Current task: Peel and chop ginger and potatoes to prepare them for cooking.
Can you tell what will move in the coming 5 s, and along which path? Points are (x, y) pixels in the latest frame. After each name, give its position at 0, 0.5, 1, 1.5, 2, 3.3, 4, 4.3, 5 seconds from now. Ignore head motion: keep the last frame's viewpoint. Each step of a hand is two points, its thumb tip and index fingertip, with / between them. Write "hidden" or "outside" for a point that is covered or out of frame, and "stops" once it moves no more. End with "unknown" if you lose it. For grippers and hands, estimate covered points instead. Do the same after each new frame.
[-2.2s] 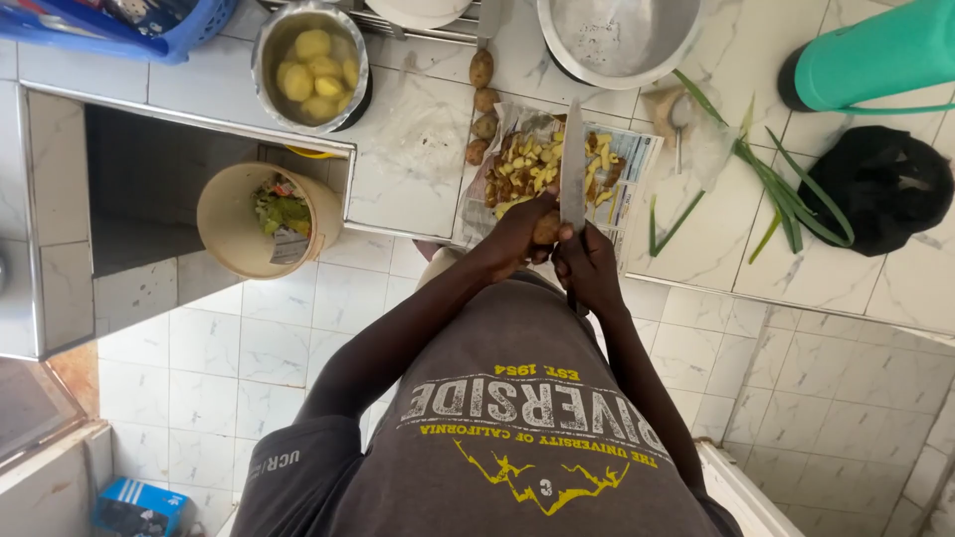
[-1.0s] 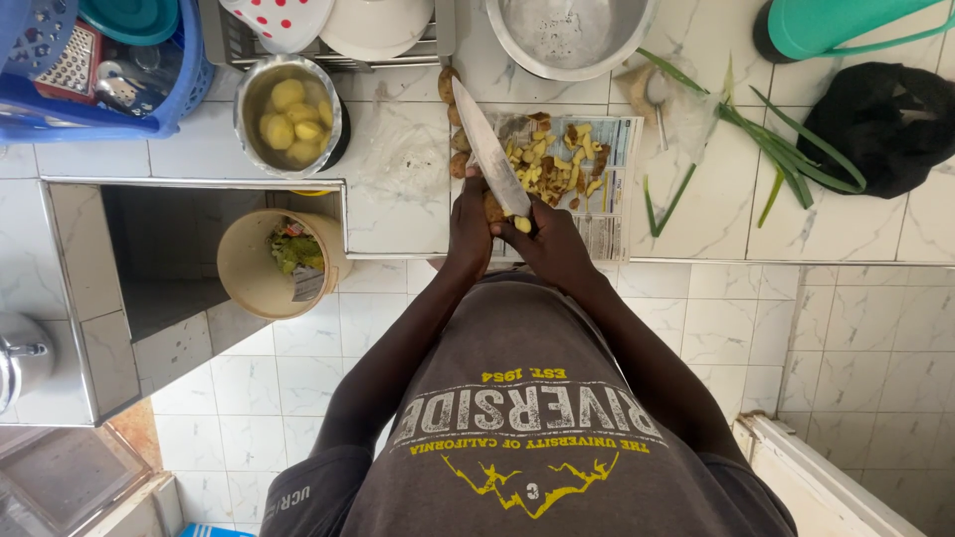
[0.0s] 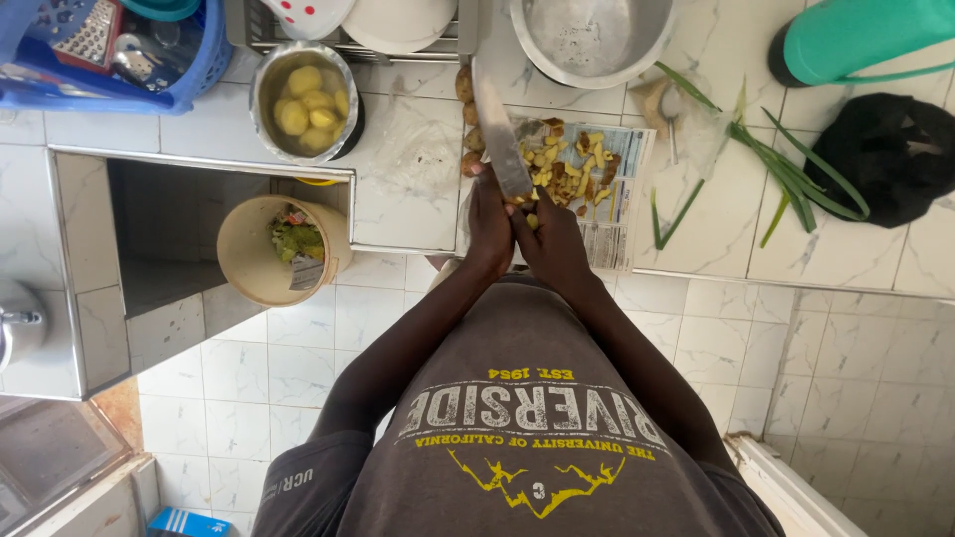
large kitchen knife: (504, 154) (524, 146) (504, 160) (534, 147) (503, 156) (528, 147) (509, 156) (537, 143) (530, 142)
potato: (504, 198) (508, 196) (512, 204) (508, 188) (511, 199) (512, 190) (513, 198) (520, 187) (516, 187)
left hand: (483, 156)/(501, 150) (486, 160)/(515, 179) (479, 160)/(517, 171) (468, 161)/(516, 174) (474, 149)/(513, 181) (476, 155)/(524, 161) (482, 158)/(522, 152) (499, 160)/(534, 156) (496, 167)/(520, 152)
right hand: (511, 208)/(523, 194) (517, 213)/(528, 217) (505, 207)/(517, 222) (506, 204)/(530, 202) (509, 204)/(529, 187) (519, 201)/(517, 203) (520, 202)/(526, 222) (537, 198)/(531, 221) (520, 192)/(527, 216)

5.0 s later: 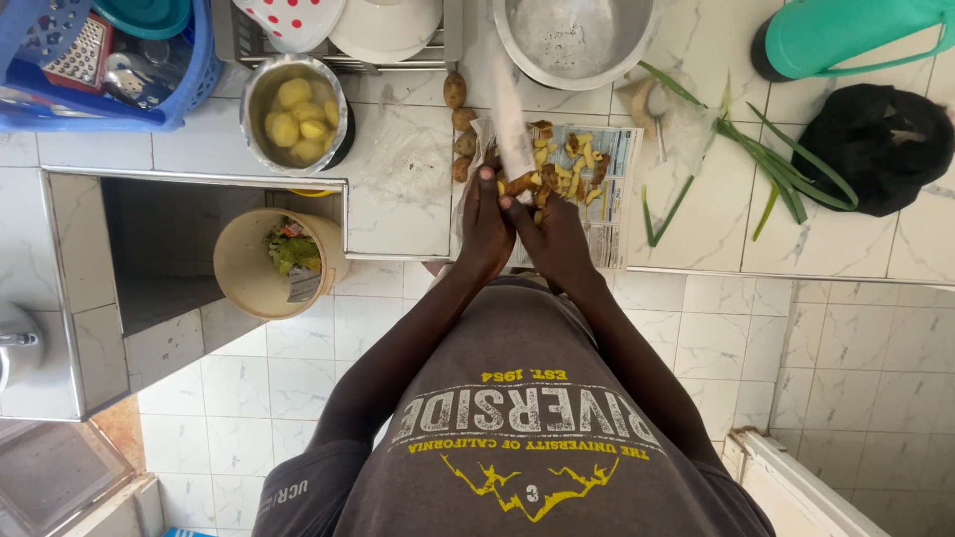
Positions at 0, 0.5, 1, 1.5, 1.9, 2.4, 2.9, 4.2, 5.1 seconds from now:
large kitchen knife: (513, 143) (513, 143) (490, 163) (499, 154) (511, 152) (506, 150) (503, 157) (500, 158) (493, 167)
potato: (503, 188) (491, 189) (495, 199) (494, 190) (503, 200) (496, 195) (492, 210) (499, 203) (493, 209)
left hand: (481, 169)/(505, 154) (458, 161)/(496, 160) (479, 176)/(509, 169) (462, 160)/(514, 163) (478, 154)/(521, 173) (466, 157)/(512, 158) (468, 156)/(519, 180) (502, 212)/(477, 167) (465, 181)/(509, 202)
right hand: (506, 193)/(515, 216) (504, 209)/(513, 211) (506, 204)/(523, 235) (504, 201)/(515, 237) (501, 213)/(523, 236) (508, 196)/(521, 245) (495, 234)/(518, 230) (502, 212)/(540, 243) (493, 218)/(519, 239)

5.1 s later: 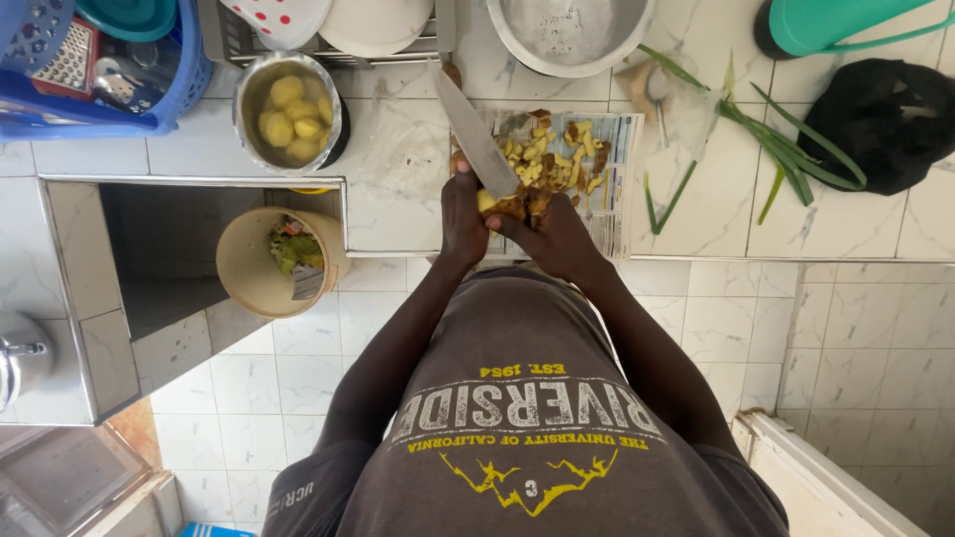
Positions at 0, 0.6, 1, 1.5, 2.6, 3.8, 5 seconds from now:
large kitchen knife: (485, 157) (489, 141) (475, 161) (500, 136) (520, 129) (487, 144) (538, 133)
potato: (488, 200) (481, 191) (481, 196) (490, 188) (478, 175) (491, 181) (469, 167)
left hand: (457, 171)/(504, 192) (433, 186)/(492, 175) (493, 207)/(455, 165) (465, 164)/(512, 163) (429, 150)/(493, 149) (465, 158)/(508, 139) (432, 150)/(476, 140)
right hand: (487, 209)/(515, 230) (494, 205)/(501, 223) (490, 204)/(502, 223) (502, 205)/(515, 225) (504, 198)/(523, 209) (492, 190)/(511, 218) (553, 157)/(528, 213)

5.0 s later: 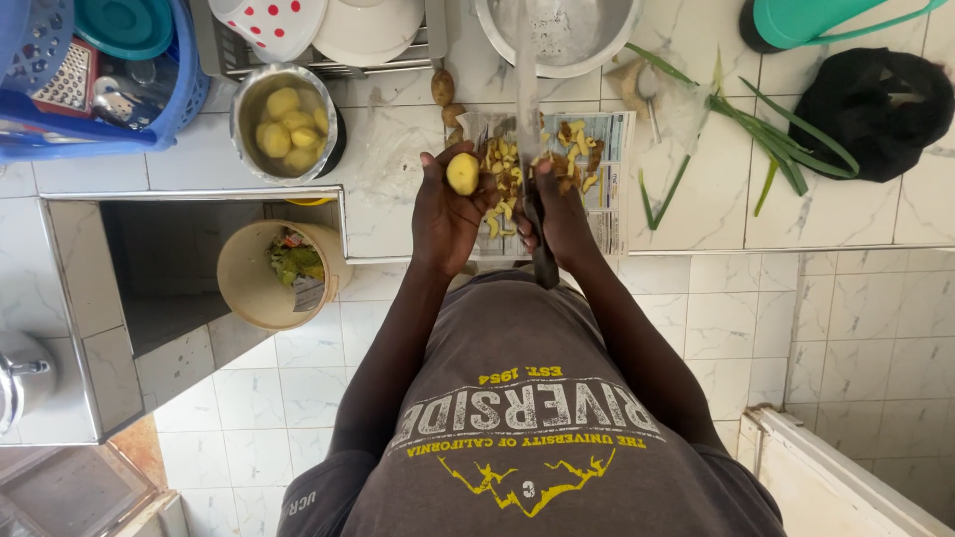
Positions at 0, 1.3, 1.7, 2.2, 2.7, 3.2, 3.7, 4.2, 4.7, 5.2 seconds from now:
large kitchen knife: (528, 137) (472, 171) (511, 159) (502, 159) (493, 157) (495, 147) (486, 169) (488, 165) (495, 155) (530, 144)
potato: (463, 173) hidden (497, 200) (496, 204) (490, 198) (491, 201) (488, 228) (489, 200) (483, 180) (482, 183)
left hand: (426, 158)/(469, 146) (456, 177)/(483, 178) (479, 192)/(507, 170) (482, 215)/(494, 183) (477, 212)/(483, 183) (476, 212)/(485, 174) (480, 242)/(496, 207) (489, 209)/(500, 177) (493, 193)/(472, 160) (470, 190)/(480, 158)
right hand: (544, 160)/(522, 217) (480, 215)/(513, 232) (516, 189)/(517, 235) (482, 212)/(516, 212) (491, 212)/(511, 209) (494, 230)/(508, 196) (477, 239)/(500, 210) (495, 208)/(497, 212) (508, 182)/(493, 214) (539, 167)/(519, 210)

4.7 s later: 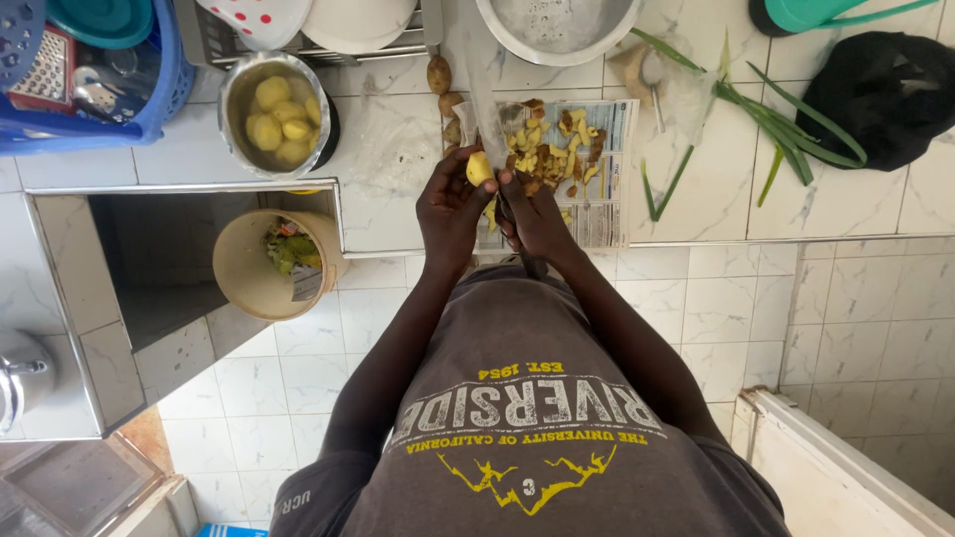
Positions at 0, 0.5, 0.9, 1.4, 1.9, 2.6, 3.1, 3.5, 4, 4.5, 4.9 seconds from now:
large kitchen knife: (491, 142) (528, 129) (516, 133) (494, 146) (516, 125) (503, 127) (501, 141) (501, 136) (534, 134) (510, 145) (491, 144)
potato: (479, 169) (478, 172) (487, 184) (501, 194) (487, 167) (490, 180) (495, 181) (485, 177) (481, 171) (489, 195) (485, 193)
left hand: (490, 182)/(467, 147) (466, 179)/(476, 144) (481, 196)/(486, 158) (498, 205)/(507, 185) (473, 166)/(489, 142) (476, 174)/(494, 153) (482, 183)/(491, 159) (470, 185)/(470, 160) (459, 177)/(468, 148) (465, 192)/(491, 168) (465, 195)/(485, 166)
right hand: (505, 171)/(490, 204) (537, 153)/(517, 199) (486, 206)/(516, 205) (499, 207)/(521, 210) (502, 182)/(520, 204) (483, 205)/(511, 182) (491, 191)/(505, 189) (485, 197)/(523, 163) (519, 178)/(514, 212) (489, 203)/(501, 201) (481, 208)/(518, 184)

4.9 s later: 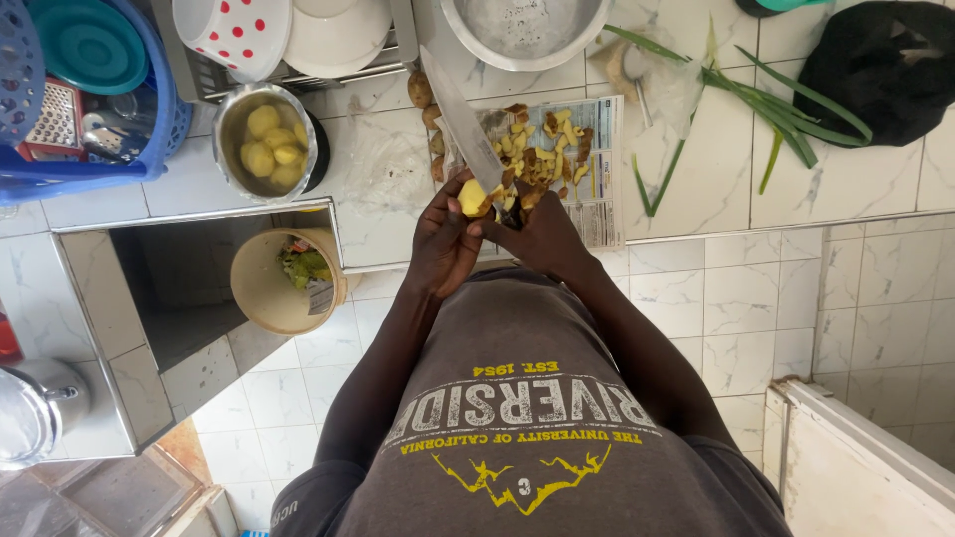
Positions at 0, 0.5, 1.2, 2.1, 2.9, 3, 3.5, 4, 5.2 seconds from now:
large kitchen knife: (475, 149) (476, 141) (459, 161) (503, 167) (469, 175) (468, 178) (479, 166) (465, 181) (533, 142)
potato: (473, 198) (471, 194) (466, 199) (438, 189) (468, 208) (468, 209) (463, 201) (459, 210) (442, 192)
left hand: (453, 201)/(472, 171) (453, 201)/(465, 172) (465, 199)/(462, 166) (418, 191)/(433, 175) (456, 205)/(466, 190) (458, 209)/(464, 194) (458, 210)/(455, 176) (459, 221)/(455, 191) (434, 201)/(436, 162)
right hand: (467, 214)/(508, 186) (464, 213)/(509, 168) (458, 206)/(482, 180) (497, 197)/(510, 211) (463, 222)/(489, 219) (469, 226)/(490, 225) (472, 223)/(483, 208) (468, 223)/(477, 228) (504, 191)/(531, 199)

